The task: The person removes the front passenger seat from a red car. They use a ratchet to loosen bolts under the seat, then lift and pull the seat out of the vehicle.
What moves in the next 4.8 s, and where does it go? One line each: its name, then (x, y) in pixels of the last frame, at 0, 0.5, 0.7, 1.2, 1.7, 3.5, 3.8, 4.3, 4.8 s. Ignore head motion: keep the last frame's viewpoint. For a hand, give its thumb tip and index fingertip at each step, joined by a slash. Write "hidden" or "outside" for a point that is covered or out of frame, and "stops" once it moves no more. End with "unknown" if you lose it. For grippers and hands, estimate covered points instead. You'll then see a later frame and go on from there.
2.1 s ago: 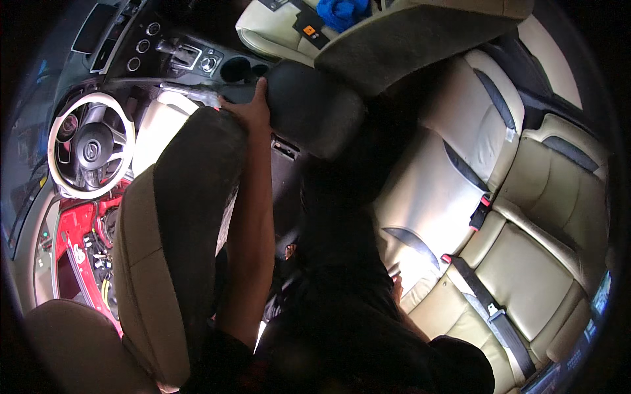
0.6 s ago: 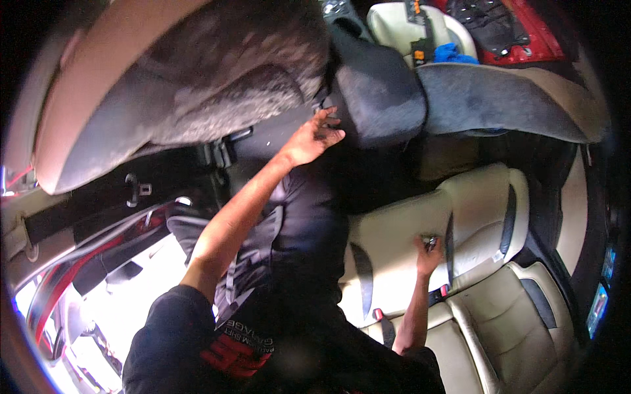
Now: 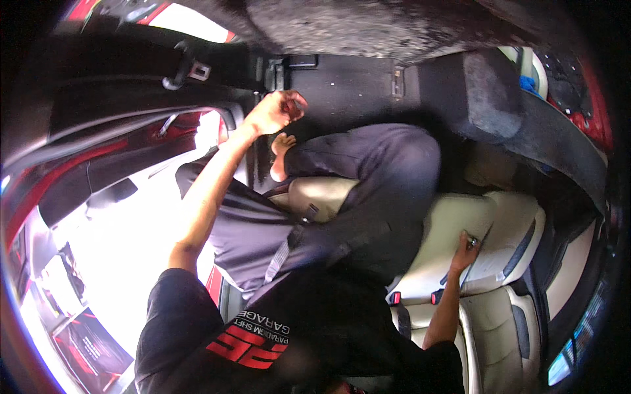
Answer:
chrome ratchet wrench with black grip: (473, 242) (465, 122) (373, 100) (350, 91) (380, 85) (375, 92) (369, 84) (368, 97) (362, 98)
left hand: (298, 116)/(302, 111) (243, 140)/(244, 137) (282, 129)/(286, 120) (358, 95)/(348, 94) (386, 85)/(377, 85) (383, 92)/(376, 93) (379, 86)/(367, 86) (370, 94)/(360, 109) (363, 99)/(349, 113)
right hand: (466, 234)/(472, 231) (469, 127)/(470, 115) (360, 73)/(367, 63) (483, 184)/(485, 177) (489, 210)/(488, 195) (491, 212)/(492, 199) (490, 210)/(489, 196) (491, 208)/(490, 195) (491, 209)/(491, 192)

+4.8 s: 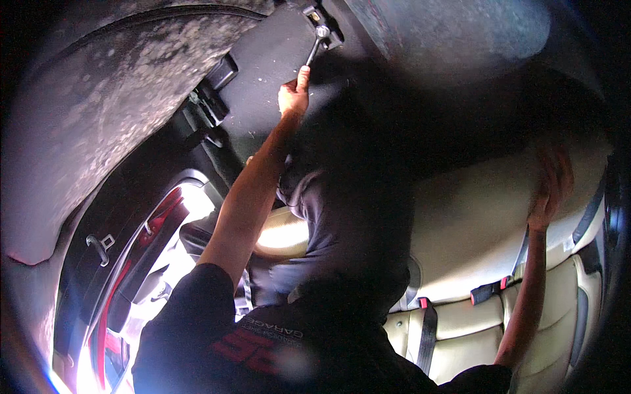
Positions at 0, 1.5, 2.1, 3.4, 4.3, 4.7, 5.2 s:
chrome ratchet wrench with black grip: (307, 67) (305, 68) (329, 64) (338, 62) (326, 60) (281, 43) (300, 49)
left hand: (306, 69)/(304, 93) (301, 83)/(301, 86) (330, 85)/(332, 86) (340, 64)/(361, 93) (343, 78)/(345, 72) (275, 55)/(274, 47) (336, 44)/(325, 28)
right hand: (547, 190)/(547, 149) (310, 58)/(297, 74) (330, 49)/(324, 74) (359, 130)/(366, 113) (340, 119)/(342, 100) (349, 115)/(352, 98) (356, 111)/(366, 96)

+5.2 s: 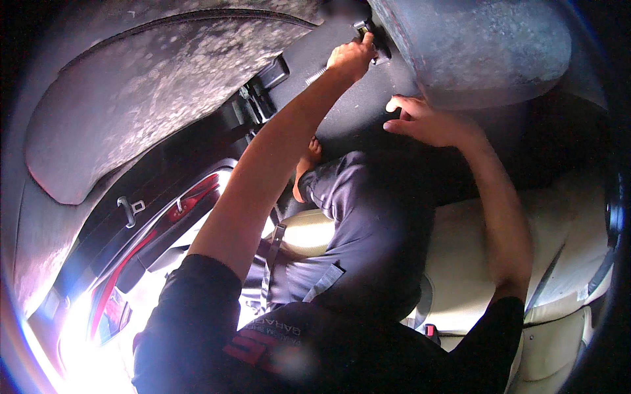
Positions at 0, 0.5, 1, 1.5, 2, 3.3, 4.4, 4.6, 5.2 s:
chrome ratchet wrench with black grip: (340, 62) (359, 84) (341, 72) (341, 80) (240, 146) (254, 148) (262, 144) (265, 141) (276, 118)
left hand: (375, 60)/(365, 43) (366, 55)/(352, 39) (367, 57)/(364, 43) (361, 42)/(351, 32) (244, 120)/(240, 107) (255, 118)/(251, 116) (273, 152)/(274, 151) (271, 150)/(275, 148) (276, 119)/(292, 116)
right hand: (387, 126)/(399, 114) (380, 126)/(387, 110) (387, 126)/(395, 109) (390, 123)/(393, 110) (384, 124)/(388, 112) (257, 152)/(263, 156) (261, 165)/(268, 158) (263, 159)/(272, 151) (276, 113)/(293, 118)

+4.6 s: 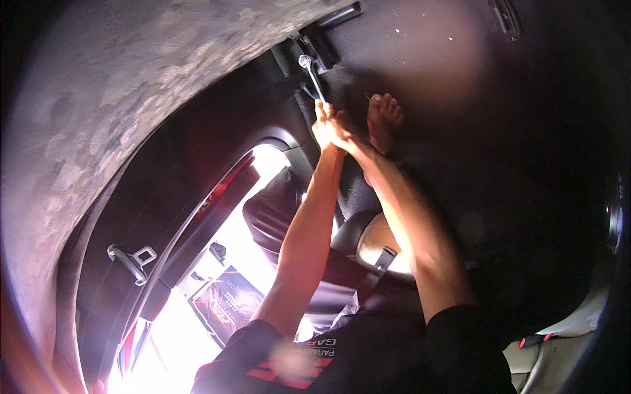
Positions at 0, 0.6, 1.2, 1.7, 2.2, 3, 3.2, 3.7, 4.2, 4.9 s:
chrome ratchet wrench with black grip: (319, 93) (348, 66) (318, 102) (337, 81) (344, 65) (331, 81) (319, 99) (335, 93) (340, 68) (324, 87)
left hand: (330, 106)/(333, 103) (347, 68)/(367, 66) (297, 64)/(299, 62) (295, 59)/(297, 64) (296, 59)/(302, 65) (294, 56)/(301, 59) (307, 57)/(300, 60) (316, 51)/(310, 64) (314, 52)/(310, 64) (303, 52)/(305, 62)
right hand: (317, 116)/(327, 106) (354, 60)/(373, 69) (317, 105)/(327, 114) (345, 75)/(359, 88) (365, 45)/(372, 62) (331, 89)/(345, 96) (318, 116)/(330, 125) (330, 110)/(348, 103) (344, 67)/(356, 71) (319, 105)/(333, 96)

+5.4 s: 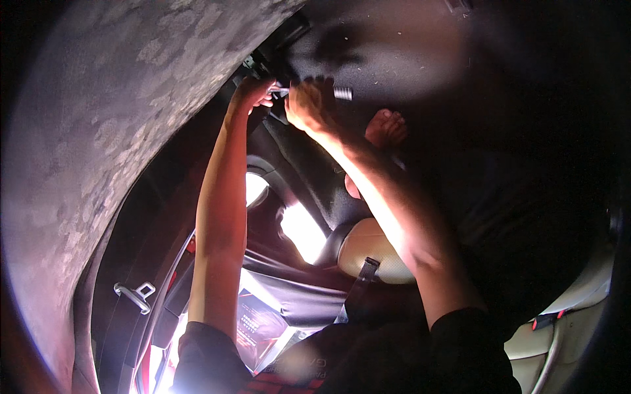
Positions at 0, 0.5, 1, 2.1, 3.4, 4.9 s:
chrome ratchet wrench with black grip: (304, 92) (304, 78) (300, 83) (303, 84) (286, 117) (426, 24)
right hand: (286, 102)/(298, 90) (282, 90)/(297, 83) (282, 86)/(291, 87) (279, 92)/(289, 86) (274, 134)/(285, 111) (426, 13)/(414, 21)

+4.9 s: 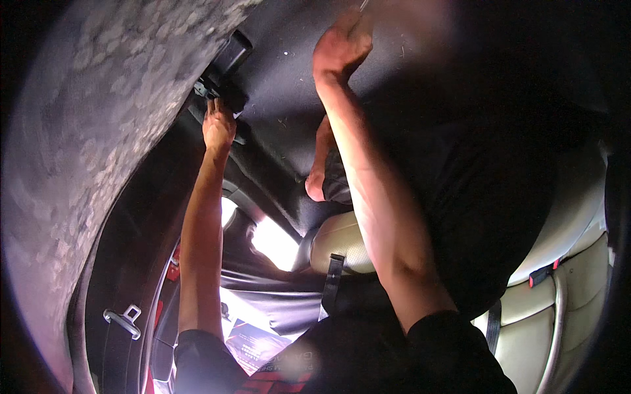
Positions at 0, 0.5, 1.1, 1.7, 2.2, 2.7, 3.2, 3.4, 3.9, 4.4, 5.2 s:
chrome ratchet wrench with black grip: (353, 23) (338, 26) (315, 5) (350, 31) (368, 27) (362, 25) (355, 29) (330, 9) outside (359, 36) (354, 40)
left hand: (226, 110)/(223, 104) (225, 104)/(222, 103) (226, 102)/(223, 98) (224, 103)/(221, 100) (225, 105)/(222, 103) (222, 107)/(221, 104) outside outside (366, 0)/outside outside outside
right hand: (351, 12)/(342, 23) (347, 5)/(336, 7) outside (357, 9)/(348, 9) (369, 15)/(361, 17) (358, 15)/(356, 14) (355, 10)/(354, 10) (314, 6)/outside (312, 5)/outside (343, 50)/(354, 50) (346, 52)/(360, 51)

